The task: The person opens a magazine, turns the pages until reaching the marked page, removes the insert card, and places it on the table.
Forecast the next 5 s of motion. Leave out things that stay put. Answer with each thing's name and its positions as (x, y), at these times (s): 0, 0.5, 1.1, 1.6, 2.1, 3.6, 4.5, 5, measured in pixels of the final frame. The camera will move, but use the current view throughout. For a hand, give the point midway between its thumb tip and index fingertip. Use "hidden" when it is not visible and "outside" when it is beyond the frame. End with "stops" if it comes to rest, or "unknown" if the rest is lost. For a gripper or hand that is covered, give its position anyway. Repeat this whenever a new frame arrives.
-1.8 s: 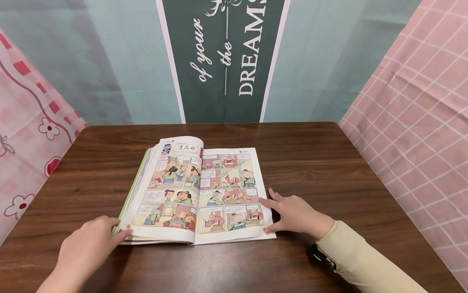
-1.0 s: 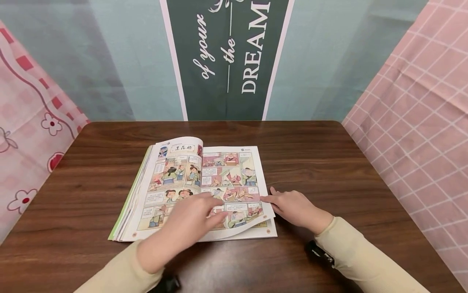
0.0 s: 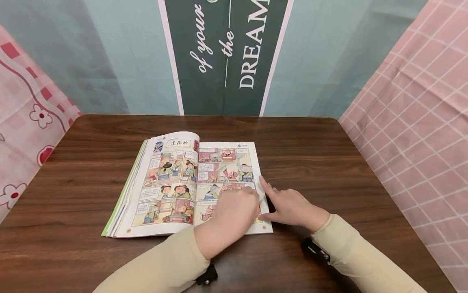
left hand: (260, 206) (220, 197) (161, 200) (117, 214) (104, 235) (196, 220) (249, 212) (248, 211)
right hand: (266, 200) (267, 208) (266, 214) (266, 215) (266, 215) (264, 210) (263, 203) (273, 191)

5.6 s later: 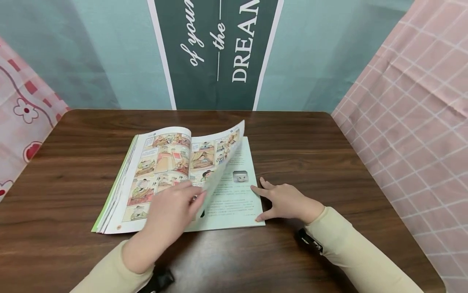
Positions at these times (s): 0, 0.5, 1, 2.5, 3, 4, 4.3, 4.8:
left hand: (209, 196) (158, 203) (113, 218) (137, 199) (217, 195) (247, 191) (221, 187) (181, 187)
right hand: (259, 206) (259, 207) (259, 208) (258, 197) (260, 196) (256, 190) (259, 190) (260, 206)

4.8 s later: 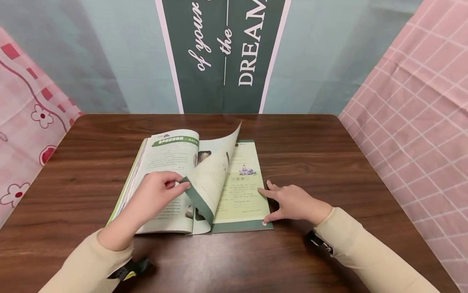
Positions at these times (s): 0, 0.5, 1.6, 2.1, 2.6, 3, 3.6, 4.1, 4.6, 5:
left hand: (189, 189) (132, 211) (118, 229) (144, 206) (224, 203) (251, 193) (242, 186) (183, 192) (141, 213) (123, 224)
right hand: (266, 208) (266, 210) (265, 209) (264, 206) (267, 195) (266, 195) (267, 186) (266, 206) stops

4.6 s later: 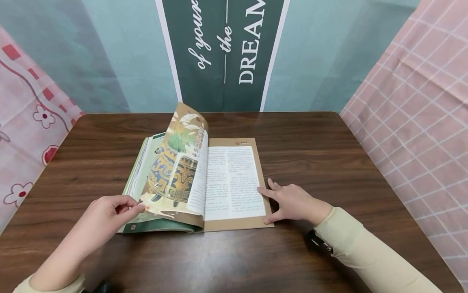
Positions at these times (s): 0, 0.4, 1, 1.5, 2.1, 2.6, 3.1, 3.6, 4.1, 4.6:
left hand: (142, 212) (124, 223) (113, 227) (119, 227) (150, 200) (238, 203) (248, 202) (210, 185) (150, 200) (126, 223)
right hand: (267, 207) (266, 208) (265, 208) (265, 207) (268, 193) (266, 193) (263, 190) (264, 199) (264, 205) (264, 207)

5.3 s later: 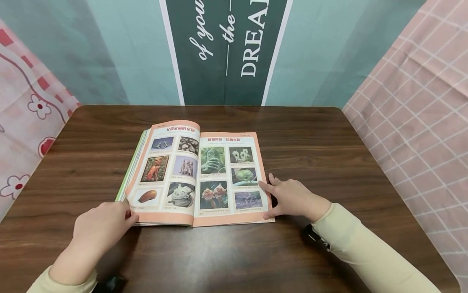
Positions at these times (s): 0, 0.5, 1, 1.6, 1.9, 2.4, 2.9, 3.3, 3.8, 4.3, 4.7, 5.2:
left hand: (127, 223) (129, 223) (209, 200) (261, 194) (247, 188) (235, 190) (166, 186) (126, 202) (125, 216) (132, 205) (149, 200) (223, 196)
right hand: (267, 202) (266, 197) (269, 189) (268, 188) (271, 181) (267, 199) (268, 205) (267, 205) (268, 204) (267, 202) (273, 191) (274, 188)

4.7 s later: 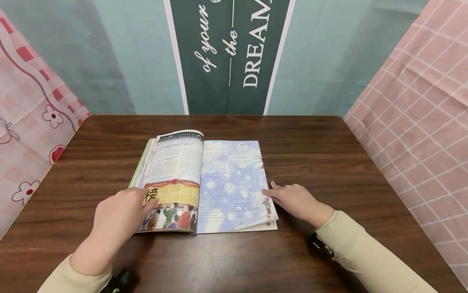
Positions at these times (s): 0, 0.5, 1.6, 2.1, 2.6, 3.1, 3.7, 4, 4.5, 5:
left hand: (154, 205) (224, 202) (258, 194) (236, 185) (203, 189) (170, 196) (132, 208) (126, 219) (127, 231) (131, 227)
right hand: (274, 197) (274, 195) (270, 189) (271, 197) (270, 206) (270, 209) (270, 209) (270, 209) (270, 209) (270, 203)

